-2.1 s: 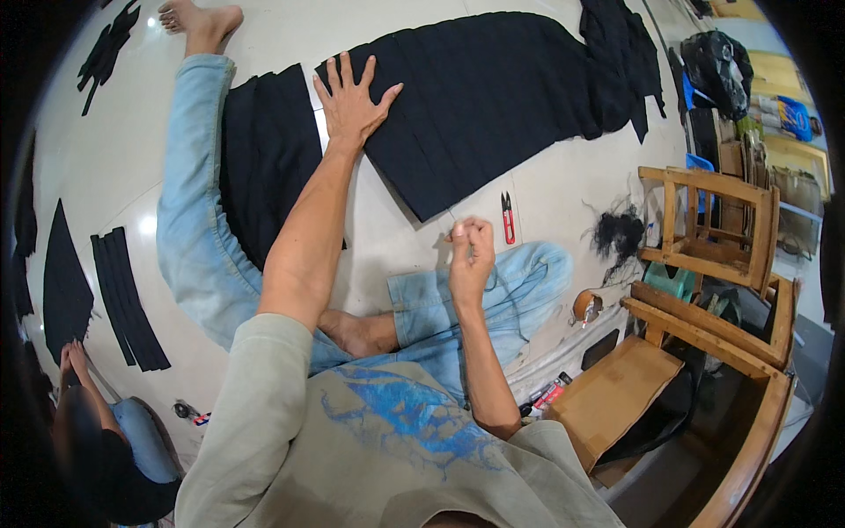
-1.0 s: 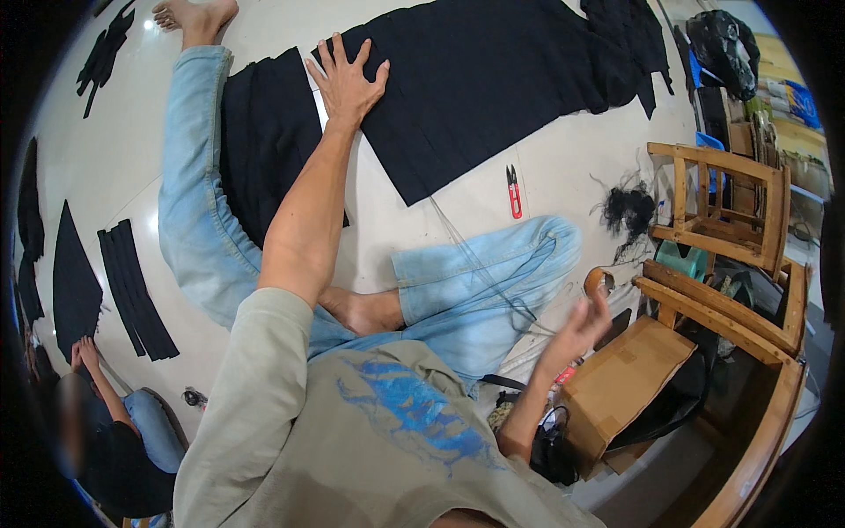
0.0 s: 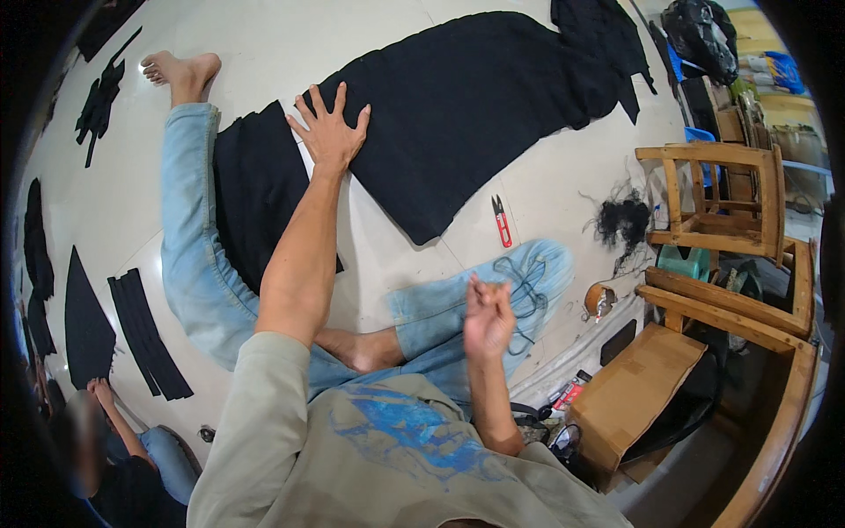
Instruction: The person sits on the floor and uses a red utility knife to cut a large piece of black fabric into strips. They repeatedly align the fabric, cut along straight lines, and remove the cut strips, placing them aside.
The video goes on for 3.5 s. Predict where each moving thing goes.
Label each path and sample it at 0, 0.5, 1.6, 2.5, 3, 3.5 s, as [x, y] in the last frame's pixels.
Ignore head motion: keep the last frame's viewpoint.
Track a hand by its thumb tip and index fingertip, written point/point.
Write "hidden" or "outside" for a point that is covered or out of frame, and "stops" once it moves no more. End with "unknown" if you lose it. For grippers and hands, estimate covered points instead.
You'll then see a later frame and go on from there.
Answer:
black thread strands: [523, 293] [523, 304] [519, 294] [507, 285] [505, 297] [506, 300]
right hand: [505, 287]/[499, 296] [562, 377]/[553, 391] [446, 257]/[444, 265] [518, 299]/[509, 318] [543, 336]/[533, 356] [552, 355]/[542, 373]

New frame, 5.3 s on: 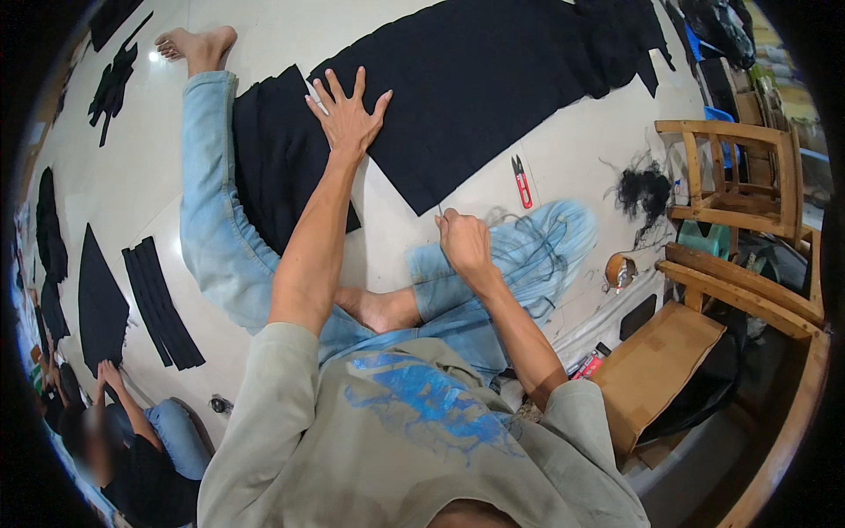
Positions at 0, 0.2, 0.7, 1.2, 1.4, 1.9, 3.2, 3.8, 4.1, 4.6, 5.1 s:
black fabric strip: hidden hidden hidden hidden [359, 153] [356, 134] [339, 136] stops
black thread strands: [528, 238] [530, 240] [534, 270] stops
left hand: [387, 94]/[359, 66] [382, 96]/[354, 67] [382, 108]/[353, 72] [402, 180]/[386, 138] [393, 175]/[373, 136] [397, 197]/[371, 142] [425, 185]/[431, 174] [437, 189]/[440, 176] [438, 189]/[442, 177] [439, 190]/[443, 179] [432, 148]/[426, 123]
right hand: [440, 218]/[451, 218] [506, 258]/[506, 273] [574, 320]/[584, 315] [608, 341]/[627, 330] [643, 346]/[646, 332] [411, 203]/[415, 179] [443, 191]/[453, 186] [449, 189]/[454, 186] [461, 197]/[463, 193] [452, 186]/[452, 195] [494, 183]/[484, 186]

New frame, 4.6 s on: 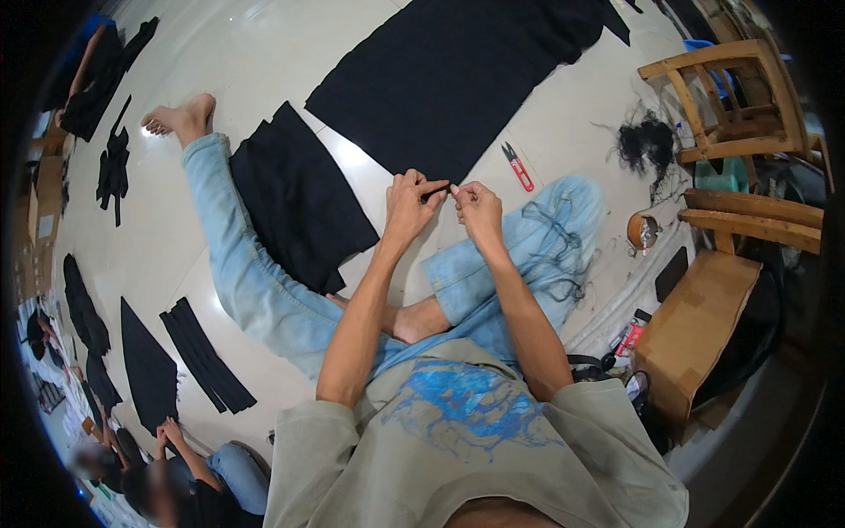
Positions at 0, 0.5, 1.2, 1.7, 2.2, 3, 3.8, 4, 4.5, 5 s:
large black fabric piece: [442, 82] [446, 72] [445, 70] [440, 68] [451, 67] [440, 74] [446, 75] stops
black thread strands: [557, 253] [557, 253] [560, 254] [558, 246] [552, 243] [560, 240] [553, 229] [555, 246] [562, 256] [557, 244]
left hand: [442, 195]/[444, 184] [424, 157]/[413, 135] [369, 90]/[342, 70] [377, 97]/[349, 75] [368, 93]/[338, 77] [364, 85]/[331, 67] [361, 89]/[328, 75] [359, 91]/[328, 76] unknown
right hand: [455, 188]/[458, 197] [491, 176]/[482, 180] [603, 317]/[604, 318] [425, 204]/[443, 202] [497, 157]/[493, 177] [470, 203]/[486, 189] [507, 166]/[503, 185] [613, 276]/[613, 293] [590, 359]/[594, 366] [443, 209]/[461, 201]

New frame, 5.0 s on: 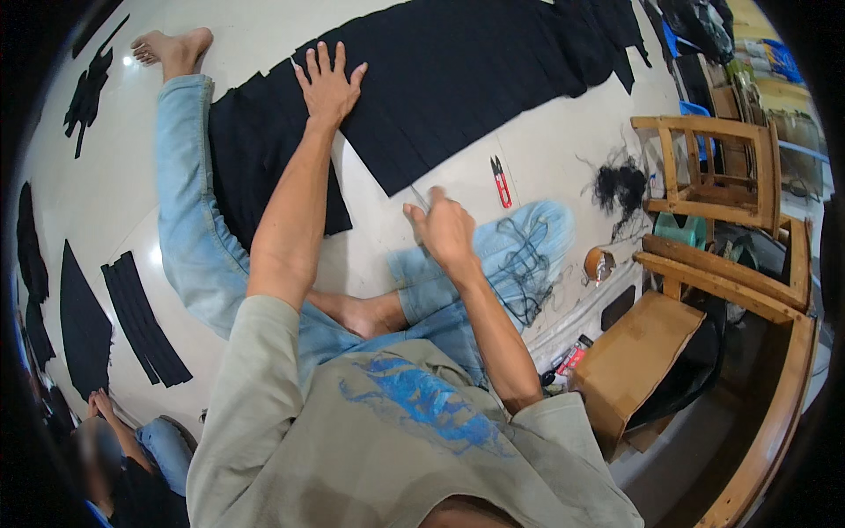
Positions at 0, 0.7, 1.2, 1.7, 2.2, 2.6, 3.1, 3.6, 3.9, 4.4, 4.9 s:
right hand: [421, 208]/[440, 203] [487, 184]/[481, 206] [571, 340]/[564, 355] [504, 229]/[510, 216] [483, 162]/[460, 175] [499, 218]/[489, 241] [563, 320]/[555, 338] [567, 330]/[570, 328] [441, 218]/[458, 209] [483, 165]/[467, 172] [498, 206]/[495, 230]

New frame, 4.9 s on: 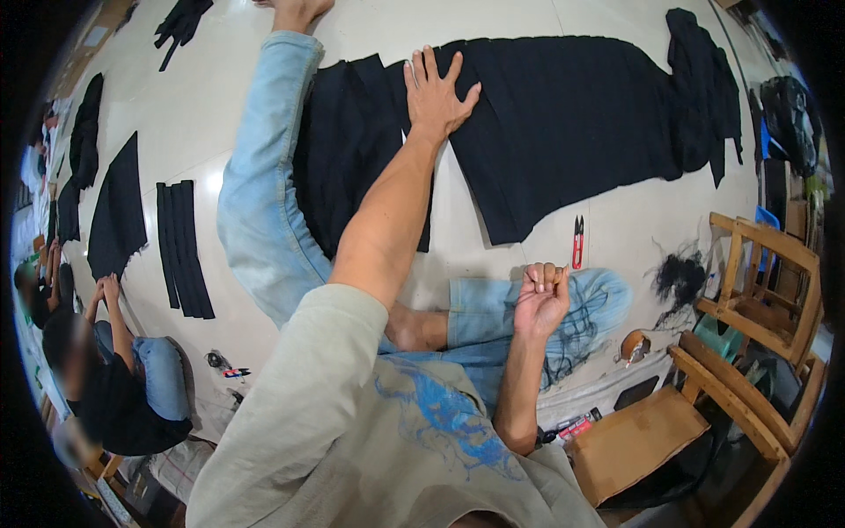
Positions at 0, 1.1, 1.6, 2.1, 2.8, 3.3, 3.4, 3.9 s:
large black fabric piece: [561, 121] [561, 125] [563, 129] [565, 132] [559, 129] [562, 147] [562, 154] [566, 140]
black thread strands: [574, 333] [562, 337] [567, 334] [565, 330] [578, 328] [557, 343] [557, 341] [559, 349]
right hand: [569, 266]/[558, 288] [586, 390]/[574, 405] [589, 426]/[579, 438] [588, 456]/[583, 460] [539, 289]/[534, 297] [563, 384]/[572, 379] [557, 375]/[568, 370] [573, 377]/[591, 371]

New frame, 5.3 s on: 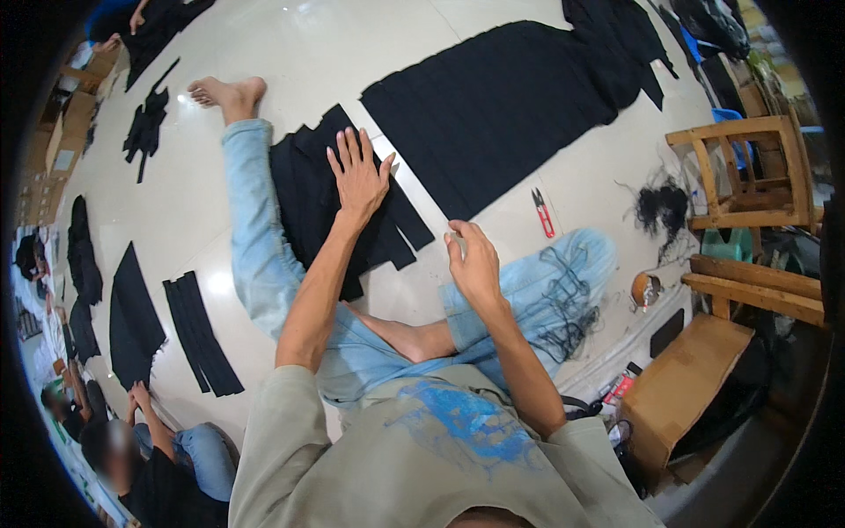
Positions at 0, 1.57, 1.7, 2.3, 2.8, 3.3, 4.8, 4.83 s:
large black fabric piece: [486, 116] [486, 124] [486, 124] [486, 122] [505, 103] [481, 113] stops
left hand: [396, 159]/[369, 130] [461, 221]/[467, 210] [460, 222]/[467, 211] [461, 220]/[468, 208] [429, 120]/[408, 94] [422, 119]/[397, 94] stops
right hand: [457, 242]/[458, 229] [497, 231]/[494, 231] [497, 225]/[494, 227] [504, 240]/[497, 250] [526, 208]/[519, 218] [614, 375]/[620, 374] [547, 234]/[544, 245] [558, 250]/[556, 258]

